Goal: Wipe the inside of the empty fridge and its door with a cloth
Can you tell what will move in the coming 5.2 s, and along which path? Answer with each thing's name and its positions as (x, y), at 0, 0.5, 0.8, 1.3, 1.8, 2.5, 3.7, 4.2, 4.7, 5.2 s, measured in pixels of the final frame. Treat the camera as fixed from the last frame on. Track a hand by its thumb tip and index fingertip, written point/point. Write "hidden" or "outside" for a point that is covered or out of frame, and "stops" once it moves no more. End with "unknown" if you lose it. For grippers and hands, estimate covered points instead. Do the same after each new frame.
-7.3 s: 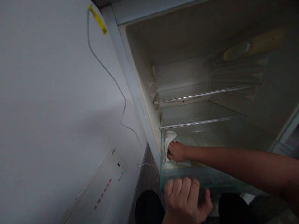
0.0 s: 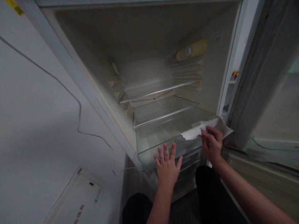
white cloth: (207, 130) (178, 129) (175, 123) (169, 120) (152, 129) (192, 119) (181, 126) (191, 132) (157, 150) (199, 132)
translucent green crisper drawer: (174, 132) (167, 117) stops
left hand: (179, 158)/(174, 144) (168, 139)/(161, 127) (168, 137)/(161, 125) (140, 143)/(123, 136) (135, 143)/(115, 139) stops
right hand: (203, 136)/(201, 132) (173, 134)/(173, 135) (170, 132)/(170, 124) (161, 133)/(162, 125) (145, 143)/(136, 136) (188, 126)/(183, 120) (183, 129)/(175, 127) (182, 138)/(177, 135) (147, 169)/(146, 154) (193, 135)/(192, 130)

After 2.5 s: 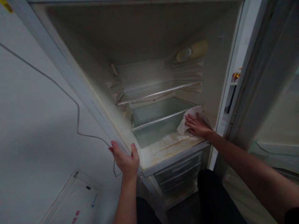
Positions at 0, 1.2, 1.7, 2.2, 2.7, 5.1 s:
white cloth: (192, 121) (182, 128) (191, 135) (156, 153) (200, 135) (277, 204)
left hand: (135, 146)/(110, 143) (135, 148)/(114, 144) (135, 148)/(113, 145) (135, 148)/(113, 144) (136, 147)/(113, 144) outside
right hand: (189, 128)/(183, 122) (183, 131)/(175, 129) (182, 141)/(177, 137) (146, 174)/(145, 158) (193, 138)/(192, 133) unknown

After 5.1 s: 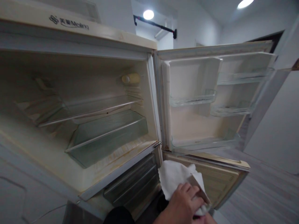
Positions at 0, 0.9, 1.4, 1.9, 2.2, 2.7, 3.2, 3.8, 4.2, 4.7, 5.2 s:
white cloth: (181, 180) (191, 132) (200, 92) (176, 116) (174, 116) (178, 109) (180, 108) (180, 98) (182, 110) stops
white fridge door with clear shelves: (209, 100) (209, 101) (216, 102) (225, 108) (224, 109) (211, 106) (208, 105) (209, 104) (210, 106) (215, 105) (215, 105)
left hand: (203, 221)/(202, 202) (196, 153)/(192, 144) (190, 156)/(186, 151) (185, 160)/(179, 158) (183, 161)/(177, 160) (189, 154)/(185, 153) (191, 152)/(187, 150) (190, 151)/(188, 149) (192, 152)/(187, 149) (191, 155)/(185, 153) (191, 155)/(185, 153)

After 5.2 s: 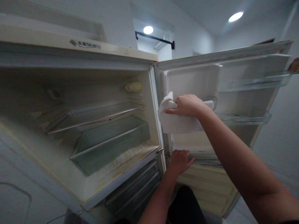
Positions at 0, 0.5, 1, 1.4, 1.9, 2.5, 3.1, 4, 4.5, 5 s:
white cloth: (181, 116) (181, 116) (181, 117) (180, 115) (174, 98) (199, 115) (185, 112) (199, 107) (187, 109) (200, 110)
white fridge door with clear shelves: (215, 108) (215, 108) (216, 109) (217, 109) (215, 108) (220, 110) (224, 110) (217, 107) (214, 107) (214, 109)
left hand: (194, 160)/(188, 157) (194, 160)/(188, 158) (194, 160)/(188, 158) (194, 160)/(188, 158) (194, 160)/(188, 158) (190, 165)/(183, 163) (188, 166)/(181, 164) (194, 161)/(187, 159) stops
right hand: (165, 112)/(177, 108) (165, 112)/(177, 108) (164, 110)/(177, 108) (167, 100)/(177, 107) (171, 85)/(170, 84) (182, 119)/(187, 110) (168, 109)/(166, 106) (195, 109)/(191, 104) (173, 110)/(167, 104) (200, 110)/(193, 101)

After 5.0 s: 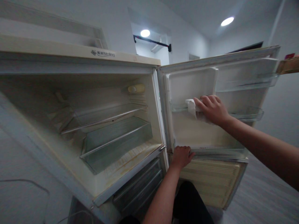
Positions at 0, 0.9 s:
white cloth: (200, 108) (189, 87)
right hand: (200, 109)/(193, 101) (183, 86)/(169, 79)

